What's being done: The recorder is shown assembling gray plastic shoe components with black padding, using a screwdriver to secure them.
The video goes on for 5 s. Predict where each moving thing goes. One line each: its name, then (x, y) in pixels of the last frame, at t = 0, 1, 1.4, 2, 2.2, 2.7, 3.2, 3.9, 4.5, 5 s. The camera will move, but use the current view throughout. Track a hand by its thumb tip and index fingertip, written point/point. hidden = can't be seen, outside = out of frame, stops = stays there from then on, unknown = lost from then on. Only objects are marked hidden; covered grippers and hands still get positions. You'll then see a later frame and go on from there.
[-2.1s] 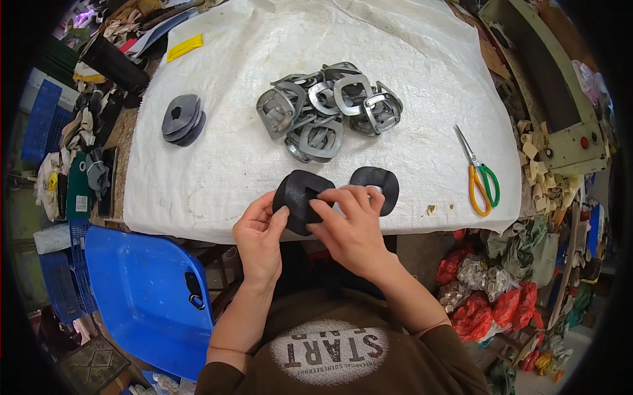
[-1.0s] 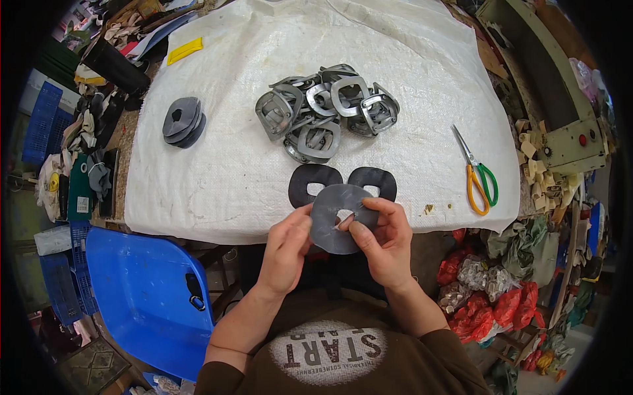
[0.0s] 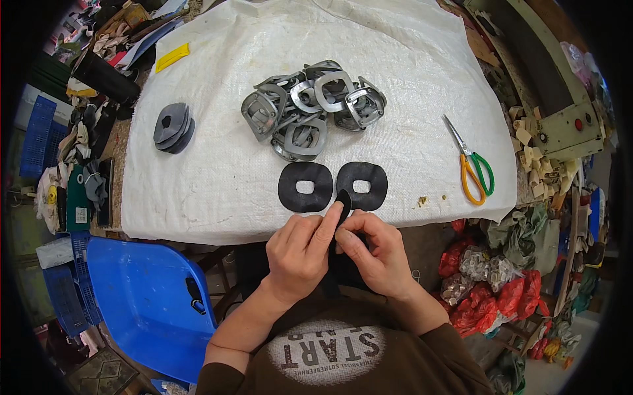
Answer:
black oval pad: (340, 207) (342, 209) (347, 209) (350, 220) (333, 220) (339, 213) (333, 218) (330, 219) (278, 204) (225, 195)
black oval pad: hidden hidden hidden hidden hidden hidden hidden hidden (361, 192) (258, 188)
left hand: (326, 229)/(336, 204) (330, 232)/(344, 205) (330, 233)/(347, 207) (334, 232)/(340, 215) (308, 213)/(321, 221) (316, 209)/(329, 214) (329, 229)/(333, 225) (328, 230)/(332, 227) (248, 195)/(252, 196) (210, 203)/(205, 192)
right hand: (341, 237)/(341, 234) (349, 232)/(345, 235) (350, 231)/(349, 234) (349, 239)/(349, 239) (412, 231)/(414, 238) (441, 242)/(444, 241) (340, 232)/(344, 223) (338, 233)/(341, 224) (394, 182)/(387, 181) (265, 194)/(268, 177)

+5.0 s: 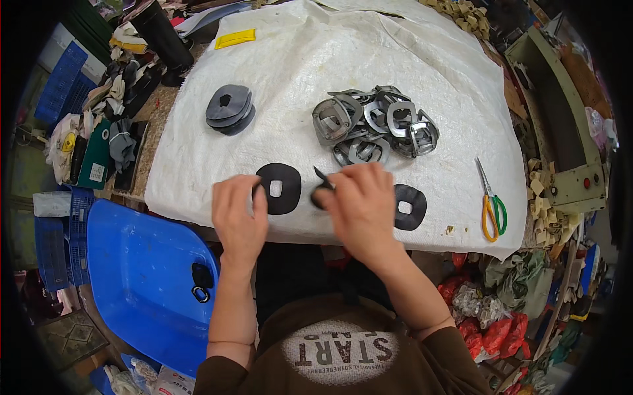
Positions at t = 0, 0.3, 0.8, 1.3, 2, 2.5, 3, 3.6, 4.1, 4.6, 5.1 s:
black oval pad: (276, 189) (256, 185) stops
black oval pad: (322, 190) (292, 187) (307, 196) stops
gray buckle frame: (423, 138) (423, 138) (423, 138) (423, 138) (426, 136) (477, 145) (451, 201) (428, 211) (413, 207) stops
left hand: (260, 193)/(258, 181) (249, 200)/(254, 181) (253, 199)/(262, 178) (352, 246)/(367, 222) (354, 241)/(370, 218) (382, 244)/(398, 221) (378, 244)/(399, 226) (364, 237)/(379, 222) stops
right hand: (326, 196)/(335, 182) (315, 229)/(311, 216) (336, 229)/(332, 222) (393, 234)/(395, 221) (419, 157)/(426, 140) (479, 151)/(469, 152) (436, 219)/(451, 200) (417, 237)/(435, 210) (404, 236)/(418, 207) (404, 234)/(416, 207) unknown

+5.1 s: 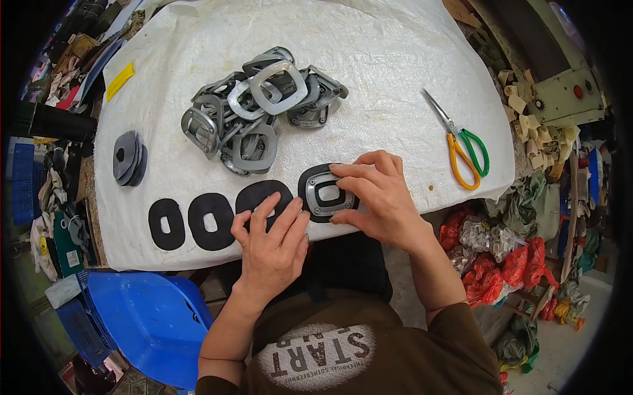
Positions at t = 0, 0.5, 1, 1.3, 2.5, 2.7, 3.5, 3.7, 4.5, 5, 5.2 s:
black oval pad: (325, 193) (325, 193) (325, 193) (325, 192) (338, 189) (337, 195) (309, 233) (300, 233) (307, 260) (324, 272) (319, 265)
gray buckle frame: (330, 194) (330, 193) (329, 194) (329, 193) (341, 188) (340, 194) (310, 234) (301, 233) (308, 264) (324, 275) (318, 267)
left hand: (299, 237)/(304, 215) (299, 237)/(304, 215) (299, 238)/(304, 216) (304, 238)/(309, 212) (278, 233)/(282, 209) (285, 236)/(291, 218) (293, 231)/(303, 221) (282, 236)/(291, 233) (289, 258)/(299, 250) (305, 269)/(313, 264) (297, 261)/(307, 255)

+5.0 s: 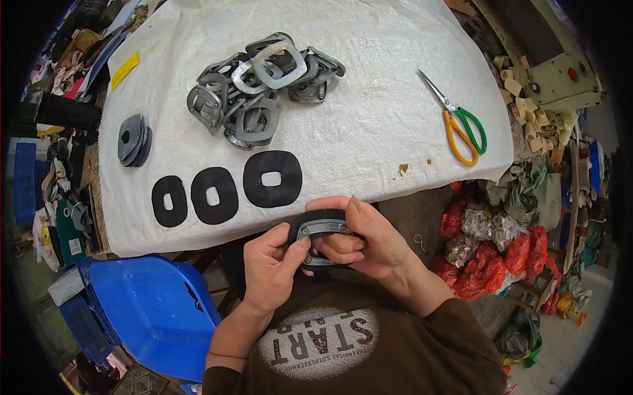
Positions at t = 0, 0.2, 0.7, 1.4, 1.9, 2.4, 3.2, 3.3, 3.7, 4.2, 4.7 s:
black oval pad: (324, 238) (319, 231) (314, 228) (316, 226) (316, 228) (324, 229) (314, 220) (308, 218) (299, 214) stops
gray buckle frame: (324, 242) (319, 234) (314, 230) (316, 229) (316, 231) (324, 233) (315, 221) (309, 220) (300, 216) stops
yellow and green scissors: (454, 118) (454, 118) (454, 118) (454, 118) (454, 118) (454, 118) (454, 118) (454, 118) (454, 146) (358, 248) (357, 249)
left hand: (306, 238)/(314, 234) (298, 230)/(308, 225) (296, 232)/(297, 237) (297, 230)/(303, 230) (299, 235)/(302, 237) (305, 235)/(305, 240) (300, 229)/(310, 215) (295, 228)/(303, 215) (290, 226)/(290, 230) (291, 232)/(285, 227) (291, 231)/(287, 225)
right hand: (356, 200)/(306, 207) (362, 186)/(313, 191) (321, 230)/(328, 182) (333, 224)/(330, 187) (325, 225)/(329, 182) (325, 226)/(333, 193) (383, 188)/(386, 157) (448, 149)/(453, 127) (442, 167)/(461, 129) (361, 279)/(355, 232) (362, 278)/(354, 233)

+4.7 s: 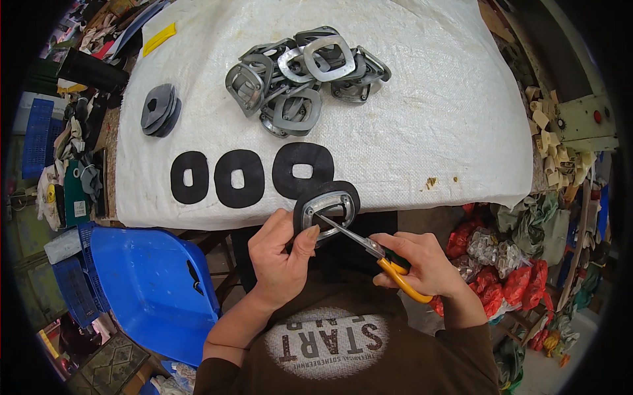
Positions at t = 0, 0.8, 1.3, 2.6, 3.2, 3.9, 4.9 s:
black oval pad: (326, 211) (323, 214) (347, 221) (358, 225) (360, 233) (357, 223) (354, 219)
gray buckle frame: (326, 214) (324, 216) (348, 224) (358, 230) (361, 237) (357, 227) (353, 223)
yellow and green scissors: (379, 254) (462, 148) (472, 141) stops
left hand: (317, 226)/(313, 219) (309, 219)/(315, 216) (333, 229)/(334, 224) (340, 220)/(351, 218) (331, 221)/(346, 239) (346, 229)/(342, 220) (332, 227)/(342, 220)
right hand: (376, 283)/(375, 238) (457, 175)/(471, 149) (366, 226)/(375, 184) (361, 221)/(371, 186) (367, 214)/(382, 185) (359, 212)/(380, 168) (364, 209)/(376, 164)

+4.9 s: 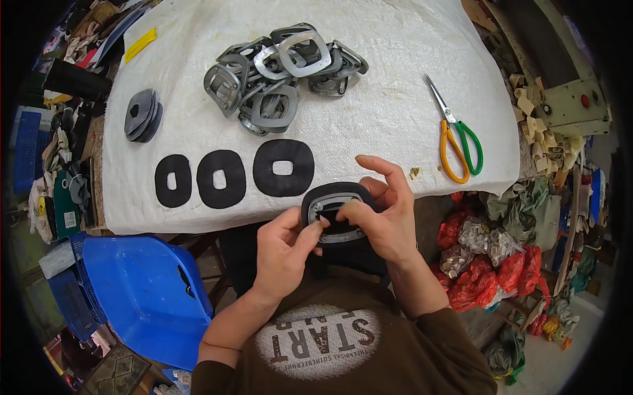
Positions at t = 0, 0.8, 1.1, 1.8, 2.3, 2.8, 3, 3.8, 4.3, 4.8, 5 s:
black oval pad: (337, 213) (333, 207) (326, 206) (326, 204) (318, 202) (315, 198) (320, 200) (324, 204) (322, 205) (328, 207) (329, 209)
gray buckle frame: (337, 217) (334, 208) (327, 207) (327, 206) (319, 204) (315, 199) (321, 202) (325, 207) (323, 209) (329, 211) (330, 213)
left hand: (316, 222)/(325, 215) (313, 215)/(321, 213) (312, 214)/(319, 213) (309, 209)/(315, 209) (304, 207)/(308, 208) (298, 204)/(303, 205) (304, 208)/(305, 209) (308, 215)/(303, 223) (306, 216)/(307, 217) (314, 218)/(311, 221) (312, 218)/(318, 204)
right hand: (346, 203)/(358, 156) (402, 197)/(363, 155) (357, 246)/(354, 201) (353, 242)/(331, 234) (354, 244)/(340, 222) (362, 236)/(356, 214) (354, 215)/(364, 172) (352, 214)/(348, 178) (351, 209)/(347, 174) (349, 204)/(350, 168) (349, 205)/(352, 165)

